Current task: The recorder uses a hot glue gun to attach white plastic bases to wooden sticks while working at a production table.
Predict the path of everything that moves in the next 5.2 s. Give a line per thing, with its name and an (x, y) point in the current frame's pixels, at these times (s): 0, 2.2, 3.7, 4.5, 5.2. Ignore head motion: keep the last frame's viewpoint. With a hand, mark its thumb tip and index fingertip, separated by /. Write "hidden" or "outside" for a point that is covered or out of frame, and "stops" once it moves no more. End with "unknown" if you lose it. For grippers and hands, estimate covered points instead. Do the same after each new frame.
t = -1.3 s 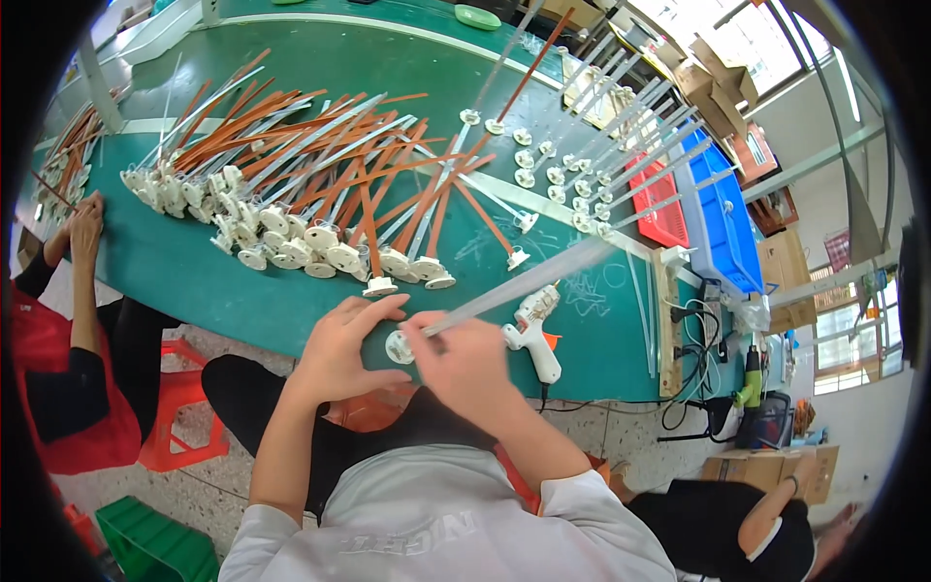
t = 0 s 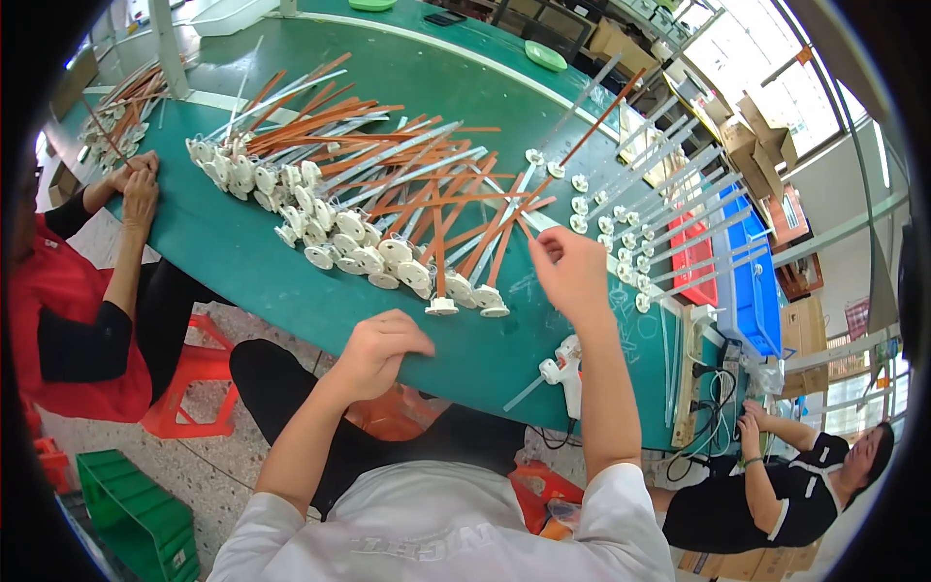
bunch of three LED strips: (589, 109) (589, 56) (568, 79) stops
bunch of several LED strips: hidden hidden (644, 172) (663, 167) (519, 107)
left hand: (414, 346)/(431, 342) (585, 56)/(580, 63) (643, 201)/(660, 174) (675, 178)/(668, 187) (528, 107)/(533, 104)

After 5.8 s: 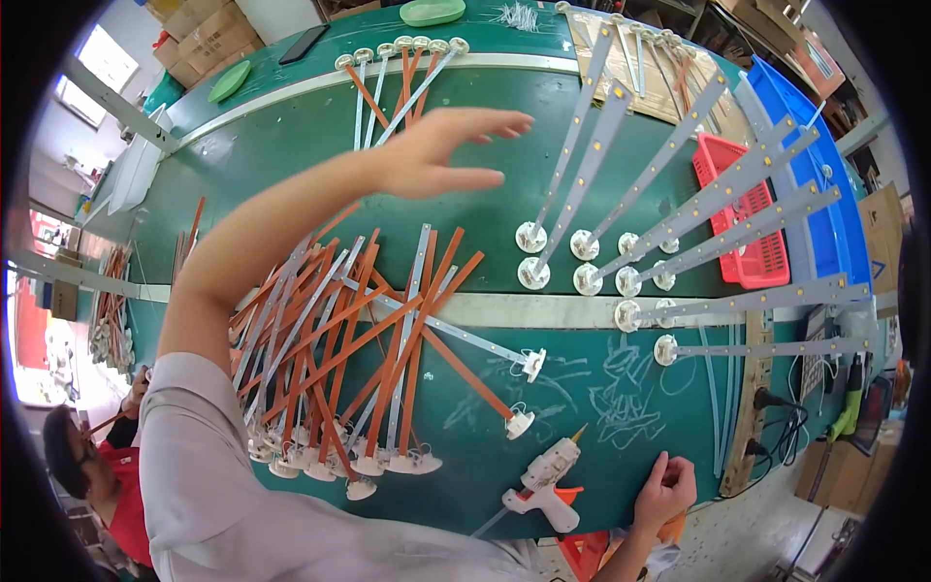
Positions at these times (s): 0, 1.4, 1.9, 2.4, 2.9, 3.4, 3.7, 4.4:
pair of LED strips: (575, 131) (510, 39) (469, 126) (457, 117) stops
pair of LED strips: hidden hidden hidden hidden (703, 200) (647, 82) (564, 72) (485, 119)
left hand: (488, 174)/(530, 116) (529, 66)/(524, 73) (480, 107)/(506, 105) (588, 191)/(621, 128) (705, 239)/(728, 189) (650, 108)/(644, 105) (574, 77)/(579, 73) (501, 80)/(526, 84)

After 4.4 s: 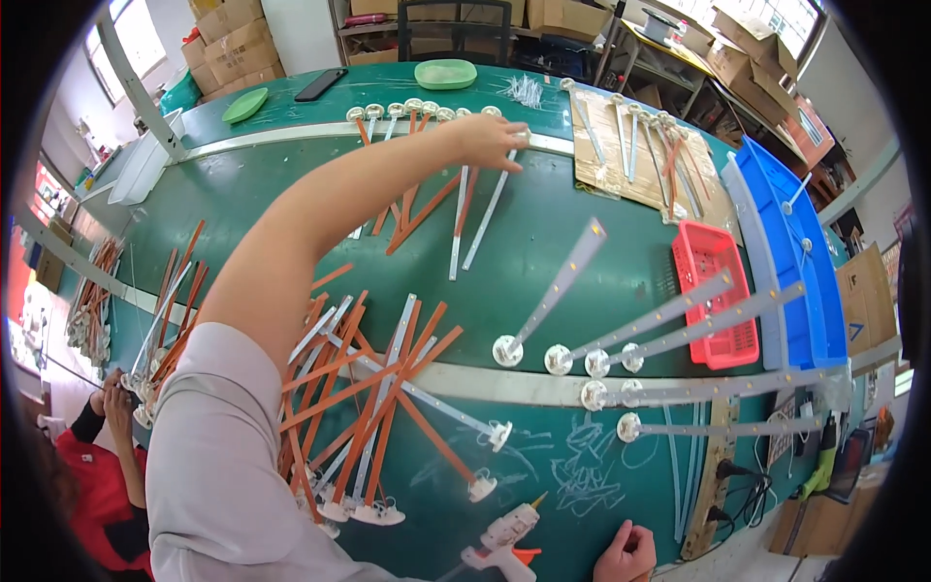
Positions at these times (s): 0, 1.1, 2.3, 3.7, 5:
pair of LED strips: (484, 196) (507, 189) (507, 189) hidden hidden
pair of LED strips: hidden (579, 301) (514, 187) (533, 170) (533, 170)
pair of LED strips: hidden hidden (702, 332) (635, 232) (536, 202)
left hand: (505, 159)/(528, 166) (588, 300)/(570, 299) (506, 186)/(510, 183) (664, 269)/(647, 276) (517, 184)/(531, 174)

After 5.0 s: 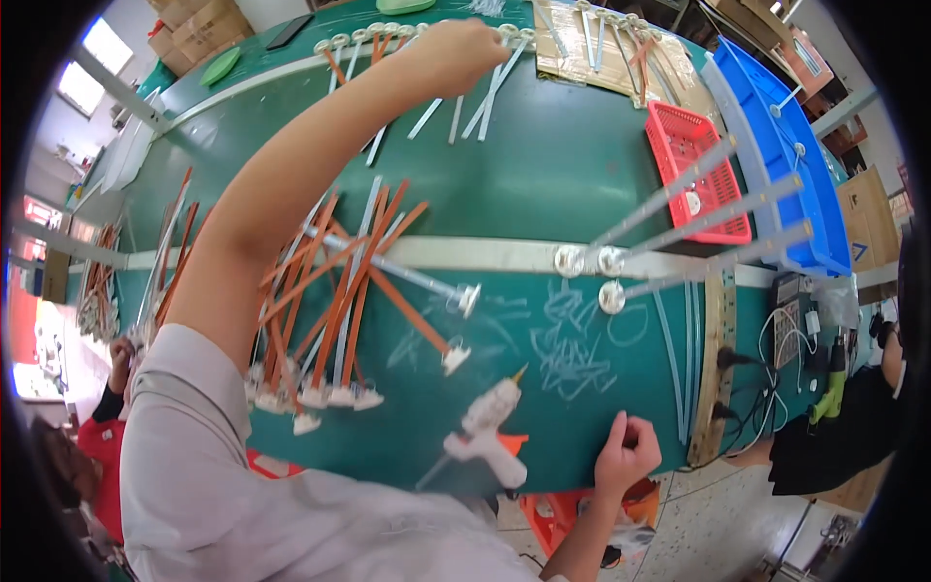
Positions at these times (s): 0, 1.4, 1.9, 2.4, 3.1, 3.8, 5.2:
white hot glue gun: (487, 426) (487, 426) (487, 426) (487, 426) (498, 421) (526, 451) (547, 469)
LED strip with white base: (303, 358) (303, 358) (317, 388) (482, 405) (519, 343) (531, 414) (493, 411)
pair of LED strips: (492, 84) (468, 105) (468, 105) (468, 105) hidden hidden hidden
left hand: (472, 72)/(486, 61) (327, 418)/(309, 403) (340, 438)/(297, 410) (451, 506)/(472, 482) (471, 430)/(469, 398) (464, 422)/(462, 388) (481, 409)/(469, 392)
right hand: (626, 413)/(628, 424) (303, 312)/(343, 314) (354, 402)/(370, 409) (477, 463)/(475, 460) (534, 457)/(532, 421) (520, 451)/(506, 429) (555, 458)/(554, 450)

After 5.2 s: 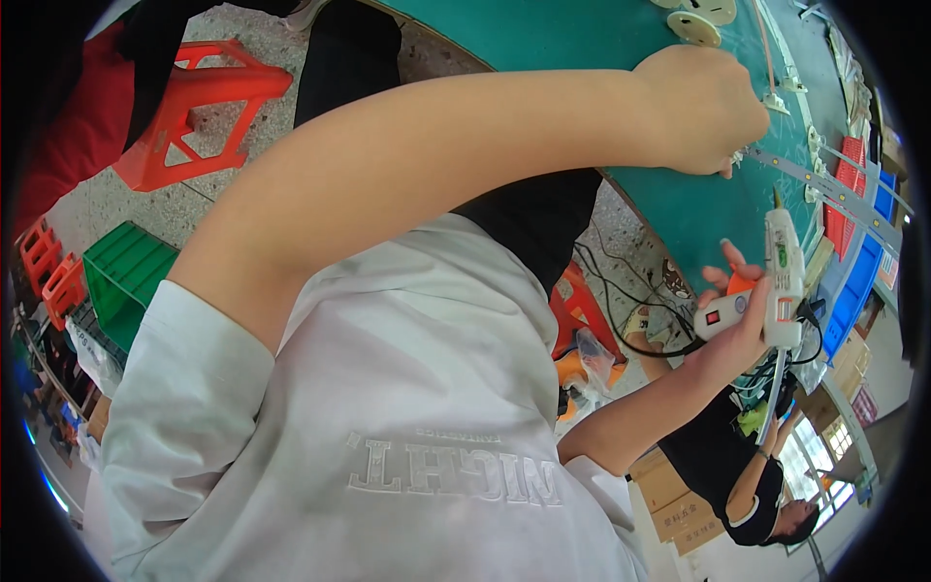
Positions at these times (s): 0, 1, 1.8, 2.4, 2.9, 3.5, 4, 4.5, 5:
white hot glue gun: (778, 279) (757, 252) (752, 257) (750, 254) (749, 257) (726, 256) (720, 247) stops
LED strip with white base: (826, 189) (834, 206) (831, 204) (828, 203) (825, 196) (806, 154) (782, 125) (788, 131) (793, 123)
left hand: (722, 161)/(720, 133) (718, 163)/(722, 136) (717, 160)/(721, 136) (716, 168)/(716, 127) (712, 165)/(716, 126) (685, 141)/(731, 137) stops
right hand: (766, 272)/(749, 262) (726, 256)/(723, 245) (713, 254)/(719, 268) (714, 250)/(714, 266) (714, 254)/(711, 268) (701, 255)/(699, 269) (700, 251)/(702, 258) (695, 253)/(699, 256) (689, 254)/(696, 264)

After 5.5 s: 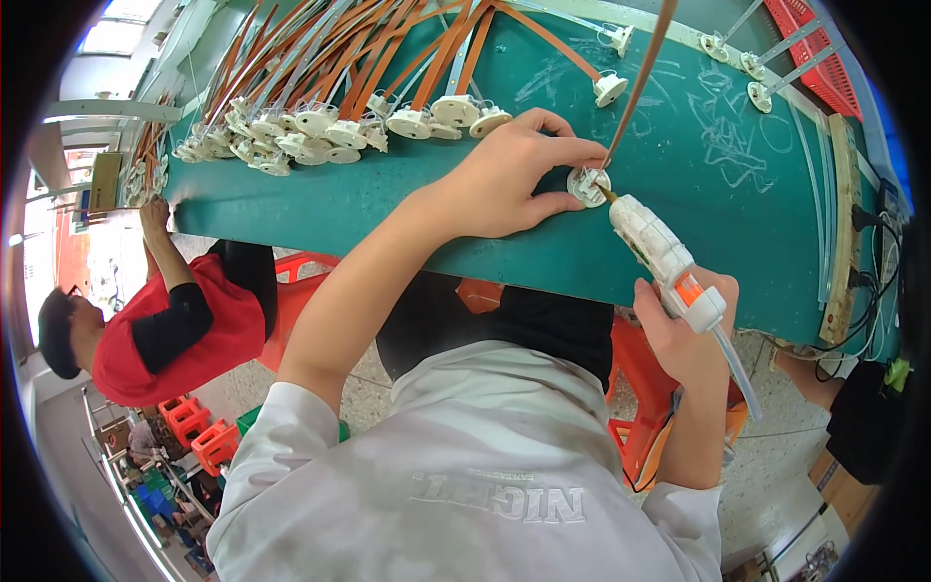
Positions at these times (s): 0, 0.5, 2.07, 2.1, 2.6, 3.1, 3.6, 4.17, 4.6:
white hot glue gun: (663, 259) (659, 258) (680, 205) stops
right hand: (647, 284)/(661, 294) (647, 288)/(666, 299) (670, 143)/(684, 119) (671, 143)/(683, 121) (713, 2)/(724, 5) outside outside outside outside

